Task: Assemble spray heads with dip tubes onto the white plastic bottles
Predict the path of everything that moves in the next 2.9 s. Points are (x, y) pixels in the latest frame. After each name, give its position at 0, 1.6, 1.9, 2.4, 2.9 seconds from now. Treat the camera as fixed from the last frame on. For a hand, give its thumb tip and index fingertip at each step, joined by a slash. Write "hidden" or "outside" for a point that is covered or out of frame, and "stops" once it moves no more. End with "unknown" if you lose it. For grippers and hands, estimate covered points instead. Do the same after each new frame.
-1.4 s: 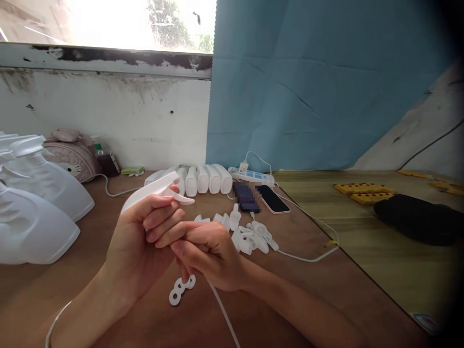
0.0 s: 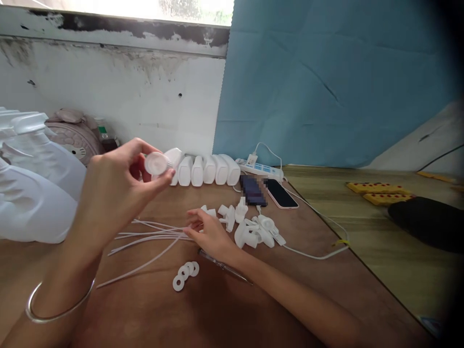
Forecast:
white trigger spray head: (160, 163) (201, 244) (204, 255) (203, 250) (197, 243)
thin white dip tube: (144, 266) (135, 252) stops
clear-handled screwdriver: (222, 266) (199, 290) (205, 297) (208, 285) (227, 271)
left hand: (173, 170)/(159, 163) (205, 251)/(217, 239) (209, 267)/(221, 250) (204, 258)/(211, 244) (204, 248)/(206, 244)
right hand: (186, 228)/(186, 216) (187, 314)/(189, 306) (195, 313)/(202, 313) (198, 301)/(204, 303) (214, 257)/(210, 249)

